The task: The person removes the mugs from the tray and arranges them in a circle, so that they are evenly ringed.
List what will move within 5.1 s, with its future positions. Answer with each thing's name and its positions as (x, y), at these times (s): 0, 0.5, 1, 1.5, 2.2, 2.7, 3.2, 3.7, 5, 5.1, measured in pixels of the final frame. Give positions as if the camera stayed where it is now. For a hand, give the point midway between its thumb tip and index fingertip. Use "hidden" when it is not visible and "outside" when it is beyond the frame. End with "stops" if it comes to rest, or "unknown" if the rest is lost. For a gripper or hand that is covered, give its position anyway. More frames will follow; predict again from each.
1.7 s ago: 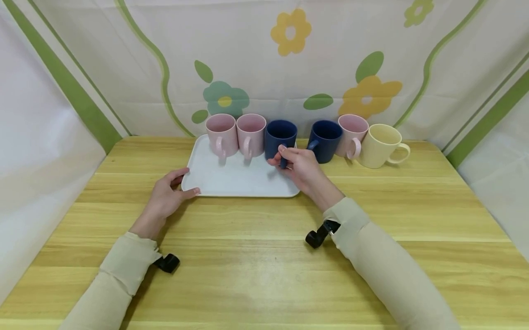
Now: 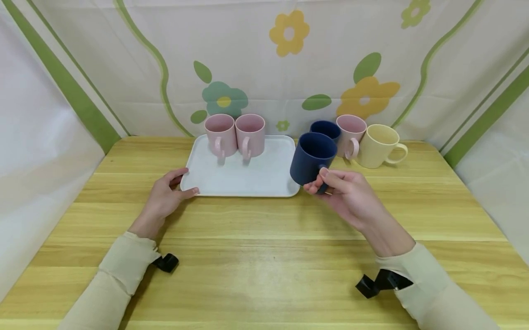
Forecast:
dark blue mug: (313, 159) (335, 158) (357, 162) (370, 166) (376, 168) stops
right hand: (319, 177) (341, 177) (366, 179) (382, 182) (389, 185) (394, 189) (392, 186) (396, 181) (331, 152) (322, 150)

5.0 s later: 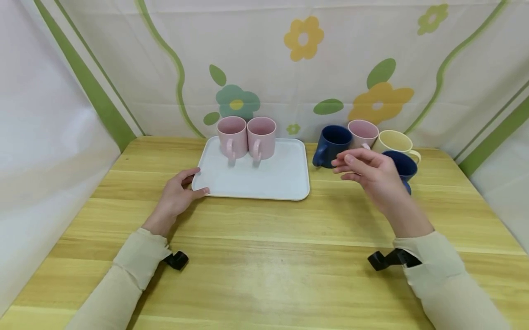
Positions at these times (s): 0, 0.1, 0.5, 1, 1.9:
right hand: (343, 157) (333, 155) (299, 150) (274, 151) (258, 148)

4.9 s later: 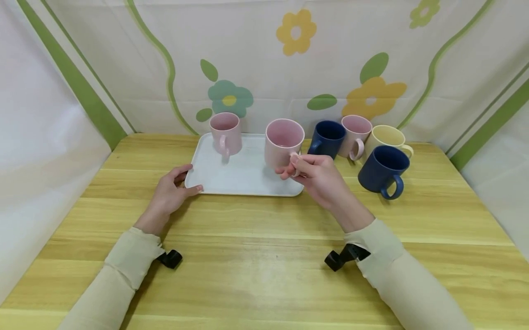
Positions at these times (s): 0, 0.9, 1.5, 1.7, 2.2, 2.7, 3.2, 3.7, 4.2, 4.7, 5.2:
pink mug: (283, 145) (316, 154) (325, 159) (328, 160) (333, 163) stops
right hand: (290, 164) (327, 173) (332, 174) (334, 174) (338, 176) (338, 176) (336, 177) (337, 177) (342, 173) (354, 164) (333, 158)

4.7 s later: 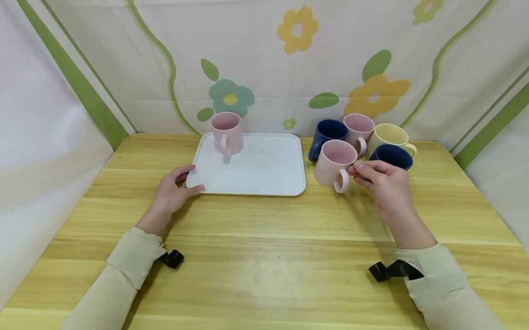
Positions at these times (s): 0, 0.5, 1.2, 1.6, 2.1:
right hand: (355, 163) (334, 157) (272, 152) (259, 150) (245, 147)

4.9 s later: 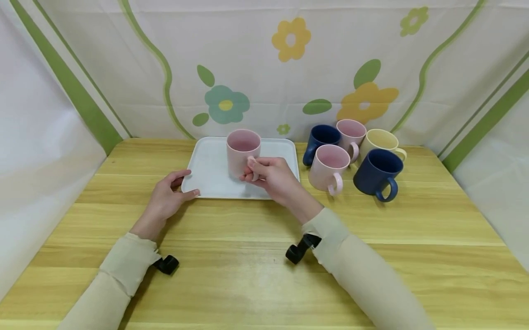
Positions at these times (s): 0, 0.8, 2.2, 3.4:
pink mug: (244, 154) (283, 166) (374, 175) (361, 190)
right hand: (245, 166) (295, 185) (392, 202) (369, 210)

